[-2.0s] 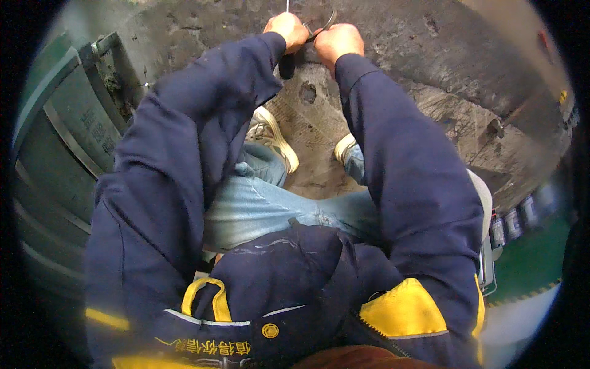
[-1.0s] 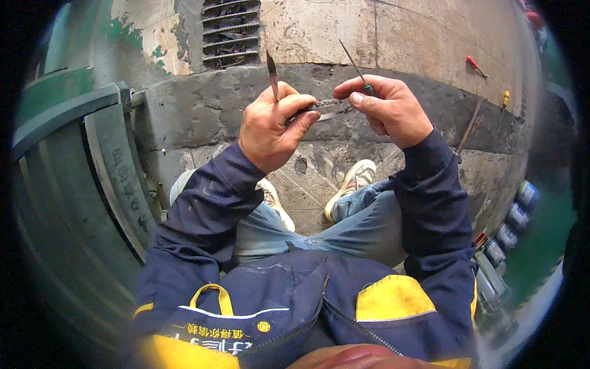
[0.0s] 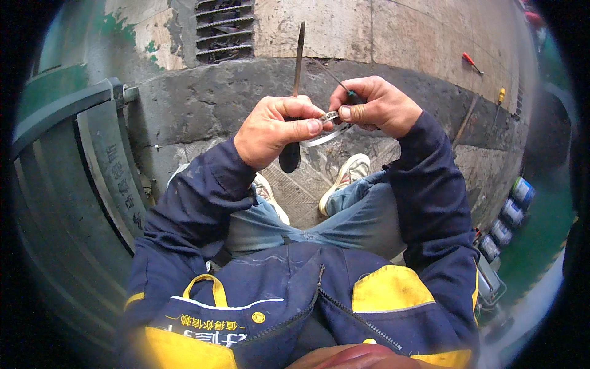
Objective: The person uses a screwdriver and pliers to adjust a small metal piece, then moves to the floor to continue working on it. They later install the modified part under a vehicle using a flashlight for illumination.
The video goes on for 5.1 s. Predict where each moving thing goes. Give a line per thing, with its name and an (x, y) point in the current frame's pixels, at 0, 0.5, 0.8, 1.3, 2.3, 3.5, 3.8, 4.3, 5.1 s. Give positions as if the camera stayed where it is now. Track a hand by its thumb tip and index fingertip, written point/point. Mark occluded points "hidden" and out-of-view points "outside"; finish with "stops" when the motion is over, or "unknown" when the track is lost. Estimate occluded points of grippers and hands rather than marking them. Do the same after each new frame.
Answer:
metal band clamp: (327, 127) (322, 119) (326, 109) (326, 108) (319, 103) (316, 108) (332, 120) (325, 120) (308, 122)
large black-handled flathead screwdriver: (294, 109) (288, 108) (283, 106) (284, 105) (282, 102) (280, 104) (292, 116) (290, 111) (298, 103)
small green-and-black screwdriver: (348, 91) (360, 79) (373, 109) (364, 117) (362, 112) (366, 113) (362, 128) (362, 129) (360, 113)
left hand: (318, 128)/(327, 121) (313, 116)/(320, 107) (302, 107)/(311, 96) (311, 114)/(315, 103) (314, 107)/(319, 104) (308, 102)/(318, 100) (313, 110)/(325, 102) (319, 117)/(330, 107) (309, 110)/(307, 106)
right hand: (336, 113)/(330, 112) (349, 93)/(340, 74) (385, 123)/(376, 103) (374, 130)/(369, 115) (372, 127)/(367, 111) (369, 122)/(362, 111) (360, 141)/(359, 124) (366, 144)/(362, 125) (364, 120)/(360, 113)

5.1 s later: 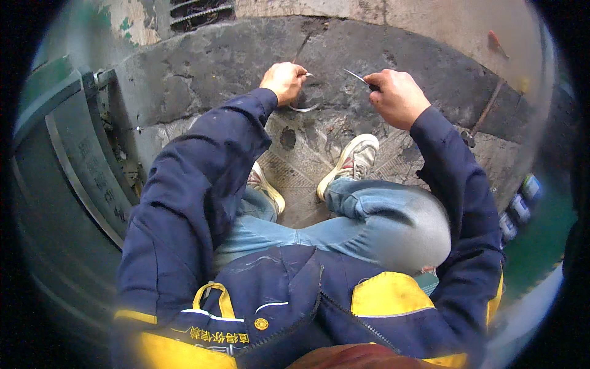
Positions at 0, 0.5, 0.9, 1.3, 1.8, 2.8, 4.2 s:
large black-handled flathead screwdriver: (290, 70) (275, 73) (277, 73) (277, 73) (279, 72) (283, 73) (286, 74)
small green-and-black screwdriver: (369, 84) (323, 86) (329, 87) (324, 86) (317, 84) (315, 83) (307, 99)
left hand: (304, 78)/(302, 74) (292, 81)/(288, 77) (293, 81)/(288, 79) (293, 81)/(287, 79) (292, 80)/(287, 78) (297, 80)/(291, 77) (298, 80)/(292, 78)
right hand: (373, 93)/(368, 83) (331, 93)/(321, 84) (335, 95)/(327, 85) (330, 91)/(322, 84) (330, 90)/(320, 85) (321, 87)/(316, 84) (302, 98)/(307, 90)

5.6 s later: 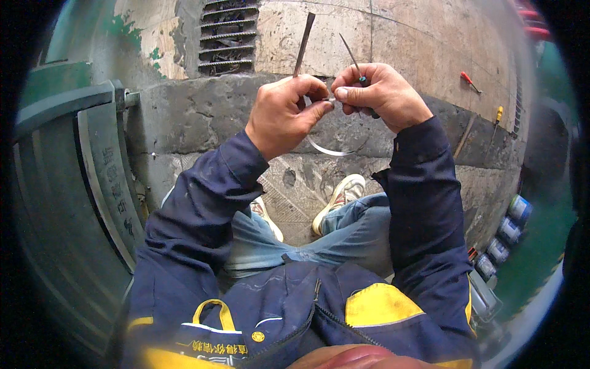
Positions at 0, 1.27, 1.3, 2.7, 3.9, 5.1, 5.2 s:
metal band clamp: (336, 126) (324, 114) (324, 115) (331, 105) (330, 106) (232, 319) (212, 354)
large black-handled flathead screwdriver: (292, 88) (279, 109) (279, 109) (283, 103) (284, 99) (213, 332) (203, 363)
small green-and-black screwdriver: (361, 77) (358, 78) (358, 78) (369, 72) (376, 66) (402, 191) (398, 260)
left hand: (326, 106)/(324, 94) (321, 108)/(319, 112) (321, 108)/(320, 112) (321, 110)/(322, 111) (320, 100)/(325, 101) (235, 333)/(239, 318) (211, 367)/(215, 352)
right hand: (335, 88)/(332, 93) (333, 105)/(334, 95) (333, 104)/(334, 94) (342, 101)/(339, 85) (347, 91)/(346, 80) (402, 218)/(381, 166) (384, 282)/(326, 156)

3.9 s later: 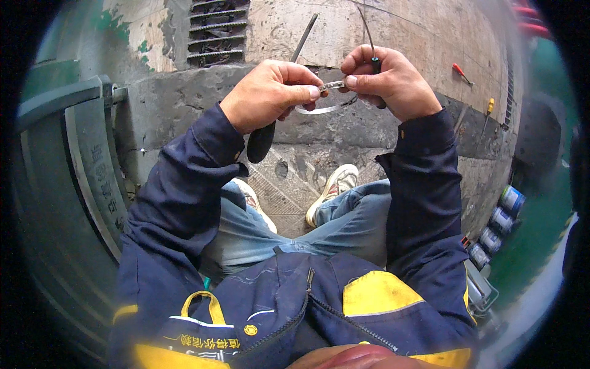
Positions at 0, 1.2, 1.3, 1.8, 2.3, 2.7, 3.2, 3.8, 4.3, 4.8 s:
metal band clamp: (327, 98) (238, 322) (222, 360) outside outside hidden hidden hidden hidden hidden
large black-handled flathead screwdriver: (280, 91) (218, 336) (210, 368) outside outside hidden hidden hidden hidden hidden
small green-and-black screwdriver: (375, 58) (407, 184) (425, 254) hidden hidden hidden hidden hidden hidden hidden
left hand: (318, 91)/(322, 93) (242, 337)/(244, 320) outside/(223, 357) outside outside unknown
right hand: (345, 83)/(343, 71) (407, 210)/(385, 159) (416, 278)/(357, 151) unknown

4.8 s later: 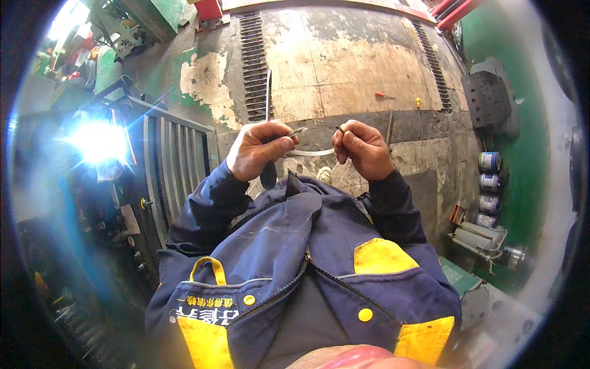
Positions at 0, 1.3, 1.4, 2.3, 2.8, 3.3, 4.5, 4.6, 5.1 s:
metal band clamp: (312, 142) (279, 112) (277, 113) (294, 114) (295, 105) (198, 104) (233, 116) (244, 117) (246, 119)
large black-handled flathead screwdriver: (267, 137) (148, 221) (133, 225) (100, 211) (101, 220) (168, 235) (205, 162) (203, 146) (196, 131)
tool drawer with red-handled cutters: (166, 180) (166, 180) (166, 180) (166, 180) (166, 180) (166, 180) (200, 177) (202, 177) (207, 172)
left hand: (291, 142)/(296, 140) (160, 196)/(159, 192) (149, 202)/(146, 197) (105, 207)/(103, 195) (103, 213)/(99, 201) (169, 228)/(161, 222) (219, 155)/(205, 155) (216, 142)/(202, 144) (173, 127)/(157, 126)
right hand: (346, 132)/(339, 141) (311, 102)/(304, 108) (306, 102)/(301, 108) (324, 109)/(318, 113) (317, 101)/(312, 103) (211, 117)/(202, 110) (246, 114)/(229, 111) (255, 113)/(238, 110) (259, 113)/(240, 113)

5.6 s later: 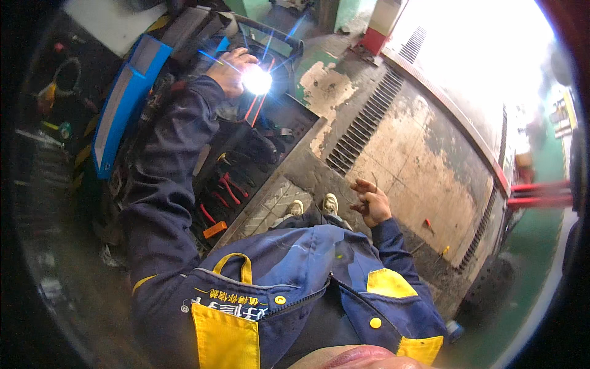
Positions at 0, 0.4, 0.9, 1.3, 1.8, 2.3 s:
metal band clamp: (365, 187) (379, 226) (427, 289) (451, 326) (484, 318) (507, 307)
bright black headlamp flashlight: (254, 79) (231, 18) (466, 247) (466, 313) (490, 308) (513, 304)
left hand: (241, 81)/(257, 65) (264, 66)/(277, 45) (462, 245)/(467, 220) (468, 304)/(462, 301) (490, 304)/(488, 302) (507, 306)/(508, 305)
right hand: (362, 198)/(357, 182) (385, 234)/(385, 226) (427, 296)/(426, 292) (446, 335)/(448, 329) (478, 327)/(479, 324) (506, 311)/(506, 308)

